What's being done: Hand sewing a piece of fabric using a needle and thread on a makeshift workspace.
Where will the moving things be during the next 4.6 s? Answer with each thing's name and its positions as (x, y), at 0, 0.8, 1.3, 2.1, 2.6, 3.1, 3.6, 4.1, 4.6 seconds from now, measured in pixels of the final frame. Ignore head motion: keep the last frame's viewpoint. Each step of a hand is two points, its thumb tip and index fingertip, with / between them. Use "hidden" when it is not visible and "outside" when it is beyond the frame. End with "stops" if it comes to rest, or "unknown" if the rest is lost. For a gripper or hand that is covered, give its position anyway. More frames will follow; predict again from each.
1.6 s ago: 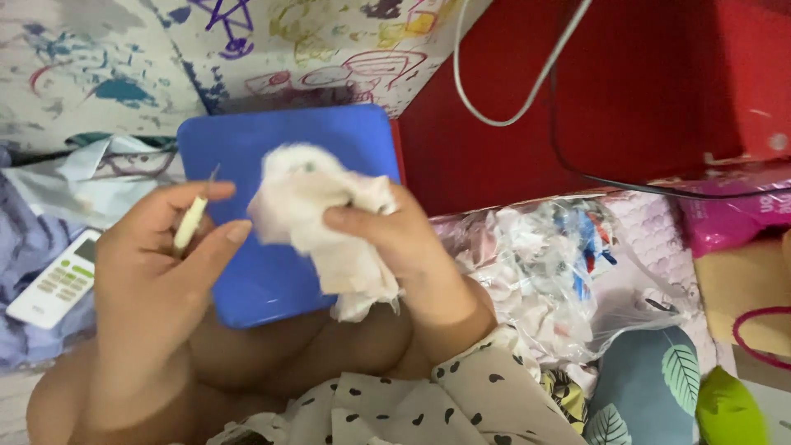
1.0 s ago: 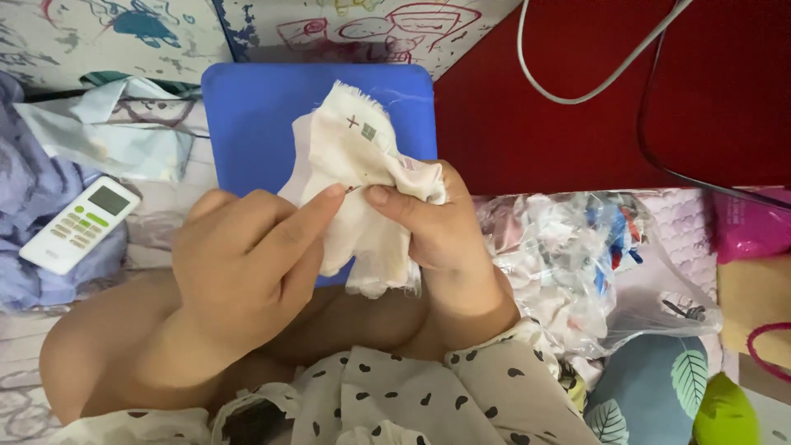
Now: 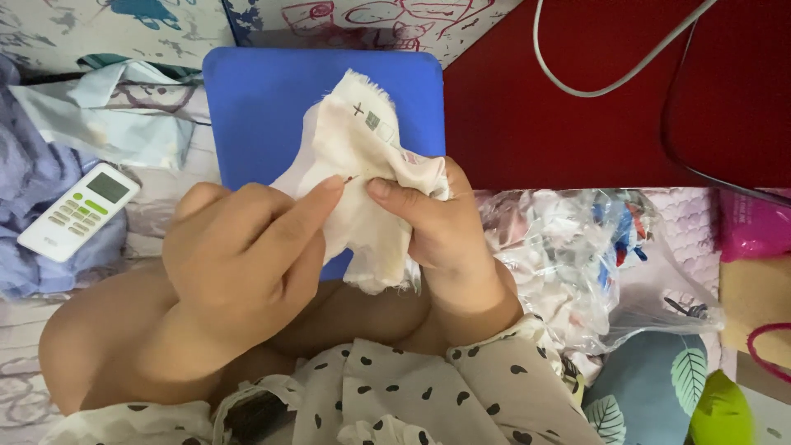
white and pale pink fabric piece: (363, 185) (354, 189) (360, 189) (362, 189) (351, 196) (365, 191) (349, 188) (335, 197) (351, 210)
cream-handled seam ripper: (346, 180) (295, 139) (340, 189) (346, 185) (152, 68) (341, 184) (293, 137) (284, 161) (276, 183)
left hand: (289, 199)/(336, 183) (243, 181)/(277, 154) (288, 213)/(332, 192) (291, 204)/(337, 187) (142, 115)/(137, 72) (279, 202)/(333, 188) (251, 170)/(279, 141) (160, 139)/(143, 95) (324, 191)/(313, 206)
right hand: (370, 187)/(370, 141) (363, 198)/(362, 164) (372, 195)/(371, 151) (373, 193)/(371, 158) (369, 199)/(367, 165) (374, 189)/(372, 159) (358, 201)/(357, 167) (340, 213)/(367, 220) (363, 212)/(349, 193)

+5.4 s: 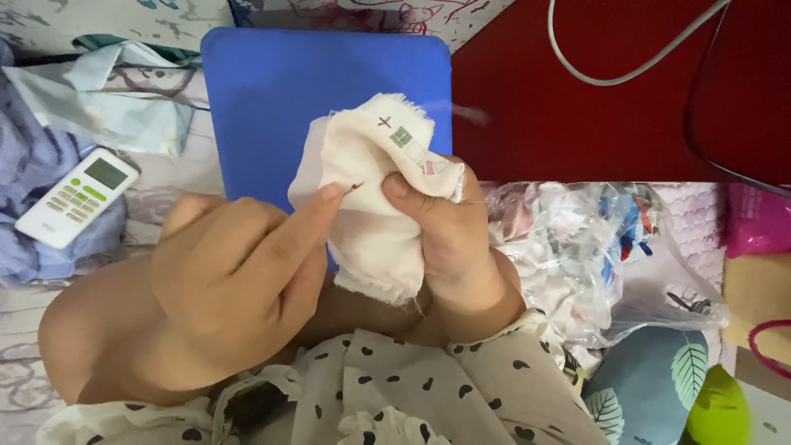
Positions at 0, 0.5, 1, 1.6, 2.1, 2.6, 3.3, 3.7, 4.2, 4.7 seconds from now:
cream-handled seam ripper: (349, 190) (336, 170) (339, 196) (342, 182) (109, 57) (339, 189) (337, 188) (336, 188) (331, 177) (335, 181)
left hand: (279, 214)/(333, 190) (274, 201)/(320, 174) (299, 241)/(327, 198) (279, 203)/(328, 183) (105, 101)/(77, 52) (270, 206)/(327, 188) (108, 106)/(93, 60) (268, 208)/(321, 189) (268, 194)/(319, 178) (268, 201)/(321, 178)
right hand: (389, 186)/(384, 147) (383, 190)/(385, 165) (392, 186)/(388, 151) (385, 189)/(386, 165) (380, 193)/(382, 166) (393, 188)/(389, 162) (392, 191)/(396, 177) (395, 190)/(391, 155) stops

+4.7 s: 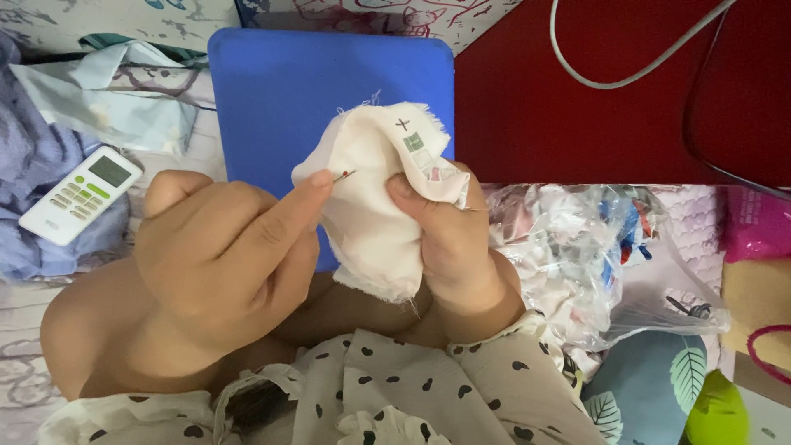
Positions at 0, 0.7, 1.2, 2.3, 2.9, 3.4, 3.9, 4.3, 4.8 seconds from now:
white and pale pink fabric piece: (374, 200) (366, 200) (374, 201) (373, 201) (364, 194) (337, 234) (340, 185) (373, 184) (372, 181)
cream-handled seam ripper: (339, 178) (120, 34) (332, 184) (333, 175) (270, 170) (295, 217) (244, 147) (361, 181) (352, 169)
left hand: (272, 197)/(325, 176) (114, 88)/(97, 39) (265, 202)/(318, 184) (273, 192)/(322, 174) (316, 191)/(322, 140) (291, 227)/(299, 226) (277, 166)/(269, 108) (295, 211)/(348, 184) (286, 202)/(338, 174)
right hand: (393, 185)/(393, 153) (387, 188)/(391, 168) (398, 186)/(400, 153) (394, 187)/(396, 156) (383, 178)/(387, 134) (352, 237)/(335, 222) (364, 181)/(354, 146) (387, 181)/(381, 146) (383, 183)/(379, 150)

